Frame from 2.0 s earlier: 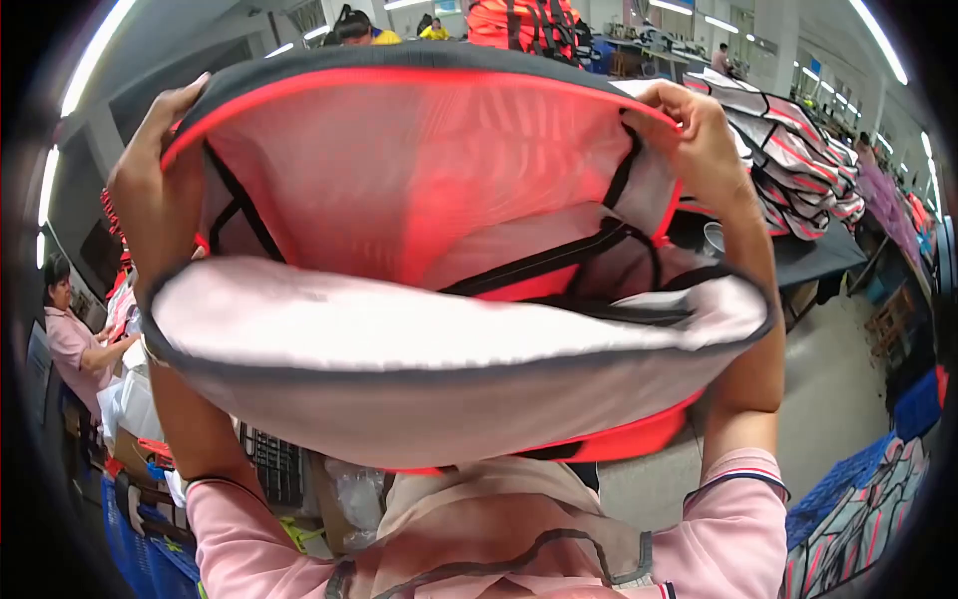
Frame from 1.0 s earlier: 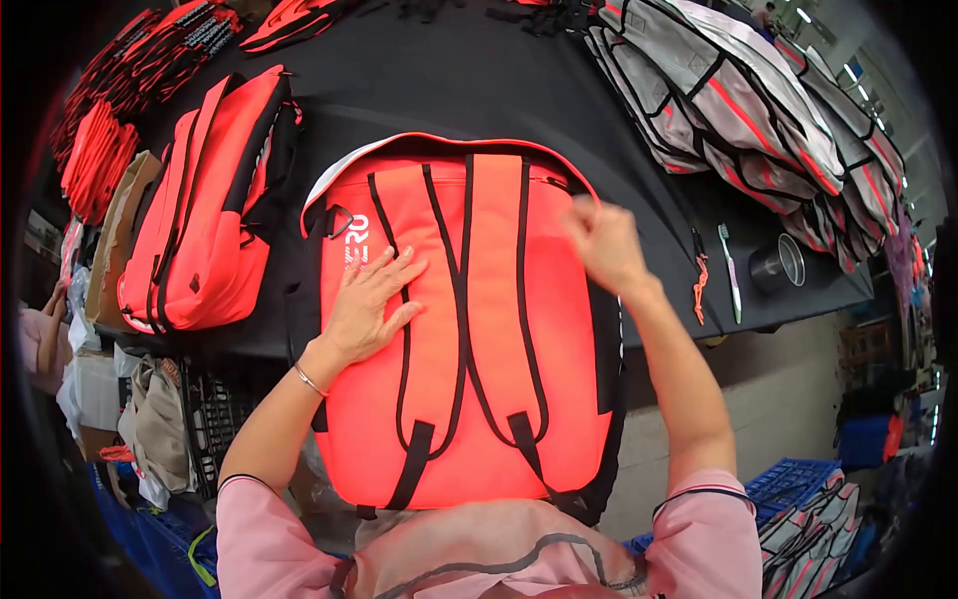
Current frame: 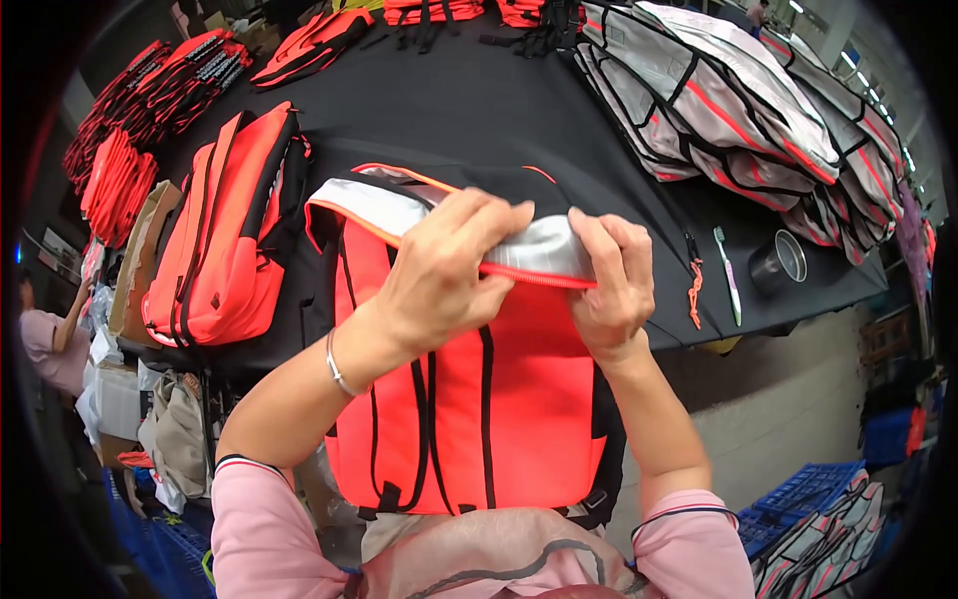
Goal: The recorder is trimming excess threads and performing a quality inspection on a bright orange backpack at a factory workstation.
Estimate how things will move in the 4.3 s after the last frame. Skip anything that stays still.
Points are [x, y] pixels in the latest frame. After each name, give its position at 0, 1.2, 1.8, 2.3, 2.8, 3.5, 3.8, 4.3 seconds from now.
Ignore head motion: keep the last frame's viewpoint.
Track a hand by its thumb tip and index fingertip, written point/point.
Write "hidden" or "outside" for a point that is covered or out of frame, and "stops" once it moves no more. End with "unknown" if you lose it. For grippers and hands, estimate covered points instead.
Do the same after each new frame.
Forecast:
bright orange HERO backpack: [467, 347] [476, 409] [499, 404] [506, 405] [465, 355] [421, 340] [369, 407] [362, 454]
left hand: [492, 263]/[521, 214] [474, 364]/[503, 353] [502, 387]/[510, 356] [515, 387]/[518, 332] [354, 192]/[360, 157] [330, 191]/[312, 164] [310, 274]/[299, 251] [343, 396]/[333, 411]
right hand: [580, 250]/[579, 211] [493, 331]/[529, 351] [477, 299]/[510, 311] [471, 287]/[506, 296] [614, 206]/[619, 227] [382, 163]/[368, 132] [354, 229]/[320, 195] [362, 427]/[441, 420]

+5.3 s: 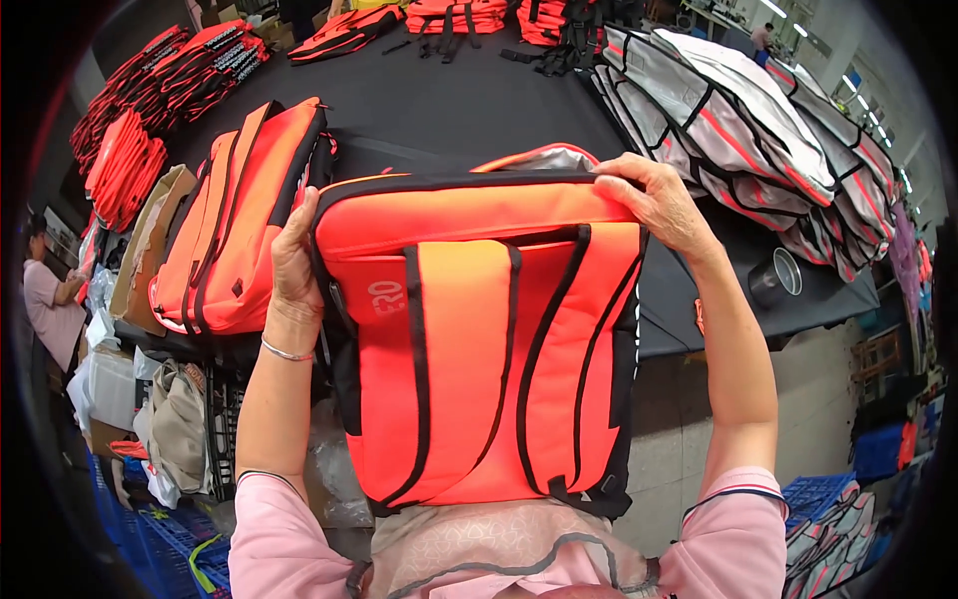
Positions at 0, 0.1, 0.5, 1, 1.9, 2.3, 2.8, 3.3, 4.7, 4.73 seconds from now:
bright orange HERO backpack: [482, 337] [482, 329] [491, 310] [497, 325] [494, 339] [489, 341] [496, 347] [497, 344] [499, 362] [504, 363]
left hand: [297, 188]/[335, 182] [304, 188]/[348, 174] [374, 166]/[362, 162] [414, 228]/[428, 190] [464, 158]/[456, 150] [557, 270]/[546, 221] [557, 272]/[548, 223] [559, 274]/[548, 246] [552, 252]/[545, 247] [549, 251]/[541, 248]
right hand: [599, 183]/[595, 176] [591, 170]/[594, 179] [558, 99]/[577, 117] [571, 237]/[539, 212] [535, 148]/[549, 161] [563, 230]/[585, 197] [575, 245]/[580, 227] [605, 204]/[620, 205] [556, 225]/[573, 218] [557, 224]/[574, 218]

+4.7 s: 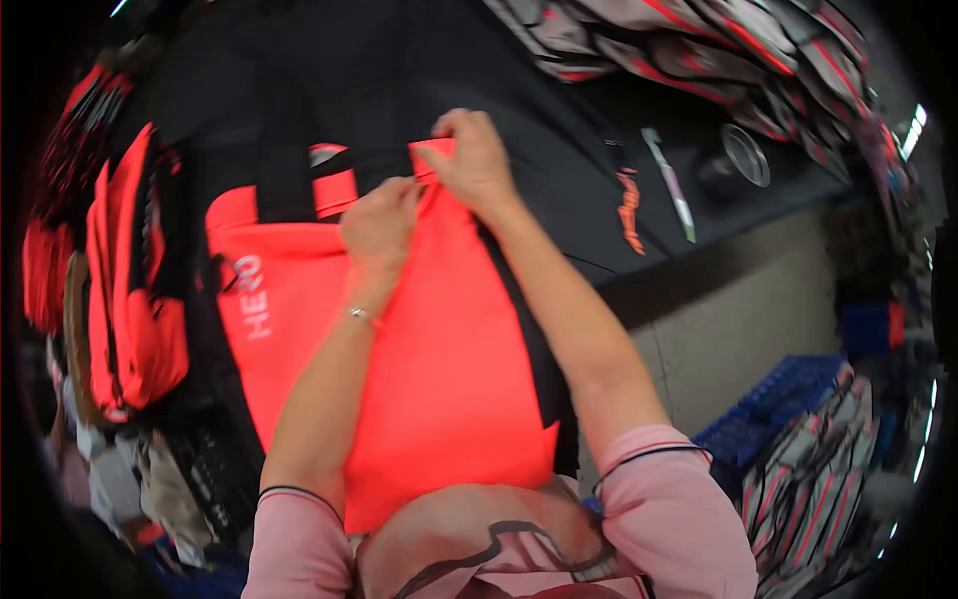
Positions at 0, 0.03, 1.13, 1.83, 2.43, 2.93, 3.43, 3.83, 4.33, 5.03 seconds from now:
black thread snips with orange cord: [620, 159] [620, 159] [461, 134] [433, 164] [433, 163] [434, 165] [456, 106] [456, 154] [451, 158] [447, 158]
left hand: [430, 183]/[421, 178] [425, 183]/[416, 181] [413, 186]/[405, 194] [417, 187]/[406, 192] [414, 187]/[406, 191] [414, 186]/[406, 190] [522, 279]/[512, 272] [363, 190]/[357, 181] [363, 195]/[357, 195] [363, 204]/[354, 201]
right hand: [426, 149]/[446, 134] [426, 148]/[447, 133] [475, 137]/[472, 117] [444, 159]/[442, 147] [445, 160]/[442, 147] [444, 162]/[442, 148] [429, 129]/[450, 89] [460, 161]/[456, 128] [460, 164]/[455, 135] [459, 165]/[455, 136]

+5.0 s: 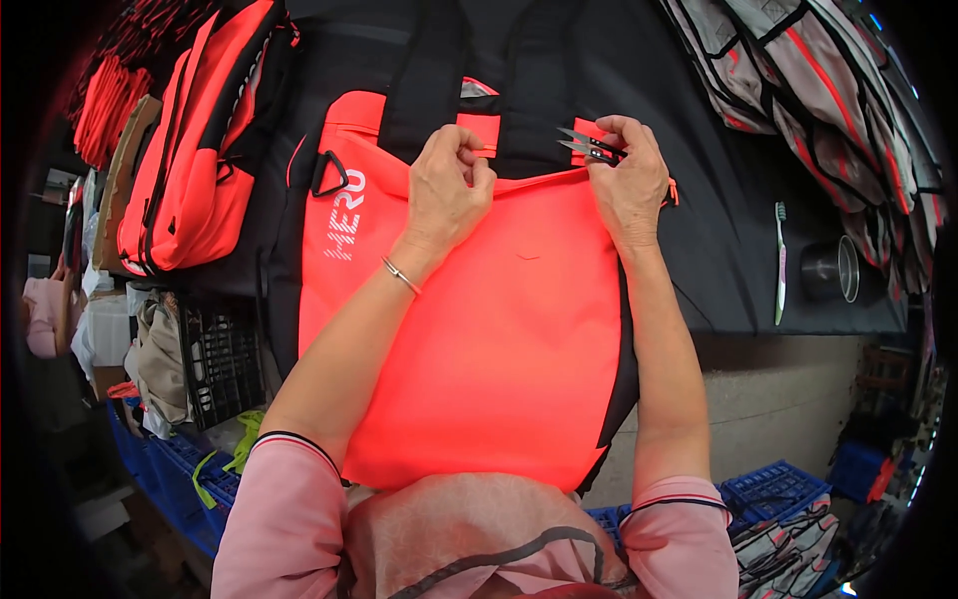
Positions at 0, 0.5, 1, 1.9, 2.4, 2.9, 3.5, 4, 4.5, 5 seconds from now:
bright orange HERO backpack: [467, 297] [467, 295] [467, 292] [463, 293] [455, 294] [460, 295] [460, 286] [458, 286] [446, 291] [449, 295]
black thread snips with orange cord: [590, 145] [581, 140] [529, 147] [549, 121] [535, 141] [533, 147] [468, 142] [473, 141] [496, 179] [476, 200]
left hand: [486, 155]/[478, 148] [496, 157]/[488, 155] [492, 155]/[486, 156] [523, 220]/[504, 221] [443, 155]/[438, 149] [433, 152]/[426, 149] [428, 154]/[423, 152] [438, 165]/[429, 167] [383, 140]/[381, 128] [381, 149]/[374, 142]
right hand: [596, 156]/[603, 127] [568, 146]/[591, 122] [532, 151]/[546, 132] [535, 119]/[552, 112] [522, 138]/[534, 136] [519, 142]/[532, 137] [467, 149]/[479, 132] [474, 147]/[484, 128] [477, 181]/[475, 168] [470, 201]/[470, 184]

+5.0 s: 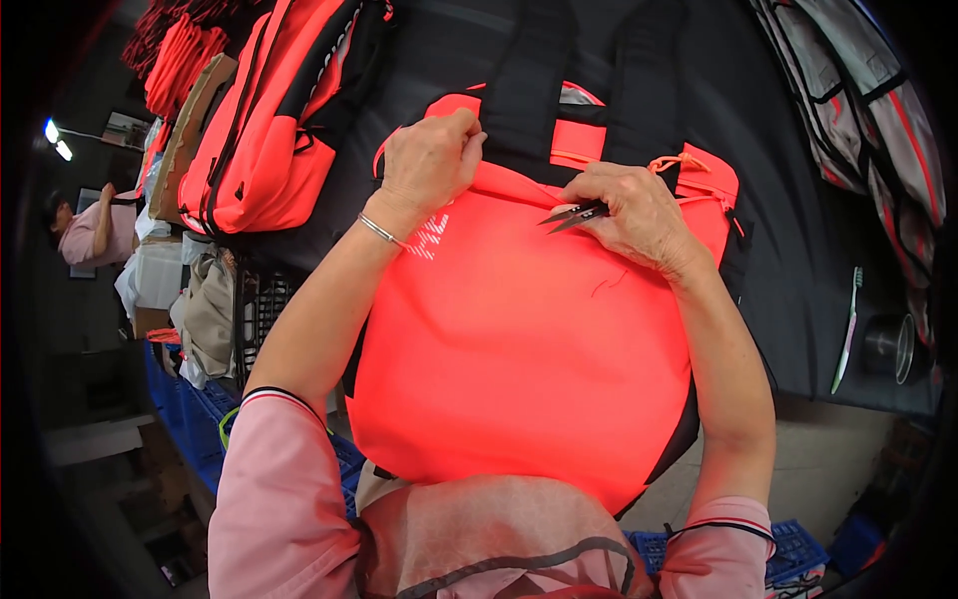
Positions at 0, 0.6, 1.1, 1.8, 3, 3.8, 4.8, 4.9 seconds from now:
black thread snips with orange cord: [576, 214] [570, 215] [572, 215] [568, 226] [570, 237] [524, 136] [515, 130] [587, 85]
left hand: [480, 142]/[474, 133] [480, 150]/[476, 145] [476, 155]/[472, 149] [475, 157]/[474, 145] [462, 158]/[455, 149] [460, 167]/[454, 162] [493, 194]/[482, 192] [549, 265]/[536, 264]
right hand: [570, 214]/[573, 196] [580, 216]/[569, 200] [577, 216]/[572, 200] [576, 220]/[571, 203] [564, 232]/[570, 213] [518, 142]/[542, 130] [520, 133]/[546, 127] [563, 100]/[592, 88]

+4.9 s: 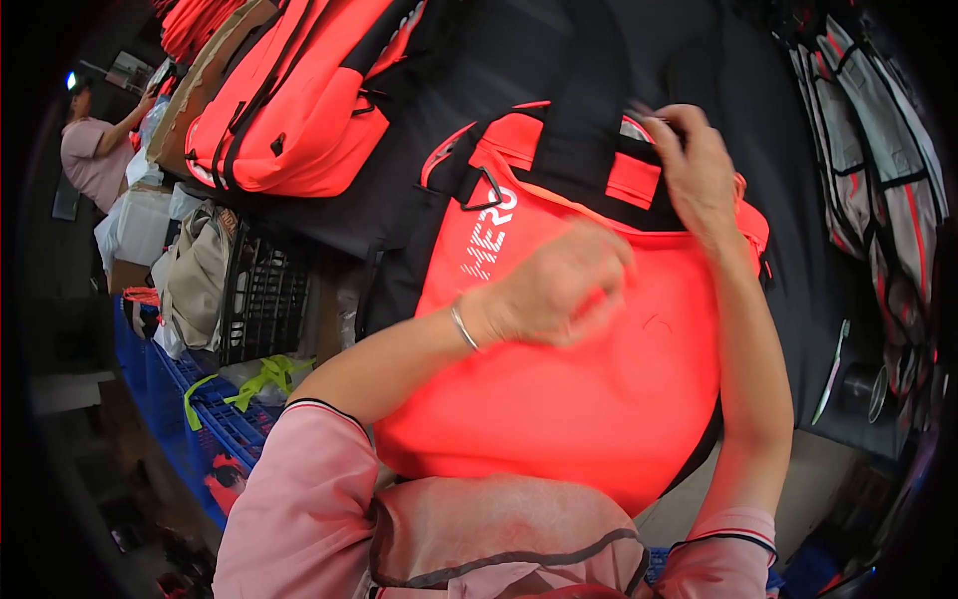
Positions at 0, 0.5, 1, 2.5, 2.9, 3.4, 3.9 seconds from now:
bright orange HERO backpack: [557, 317] [551, 309] [537, 317] [506, 351] [513, 350] [512, 360] [511, 367]
black thread snips with orange cord: [653, 117] [712, 263] [703, 258] [509, 139] [524, 106] [599, 143] [605, 239]
left hand: [603, 281]/[596, 278] [457, 155]/[430, 137] [421, 167]/[434, 163] [443, 352]/[413, 312] [391, 288]/[408, 302] [486, 297]/[479, 176] [490, 282]/[469, 183]
right hand: [630, 127]/[654, 120] [712, 266]/[714, 242] [707, 260]/[715, 225] [492, 153]/[490, 121] [486, 118]/[524, 99] [548, 162]/[584, 140] [582, 242]/[606, 202]

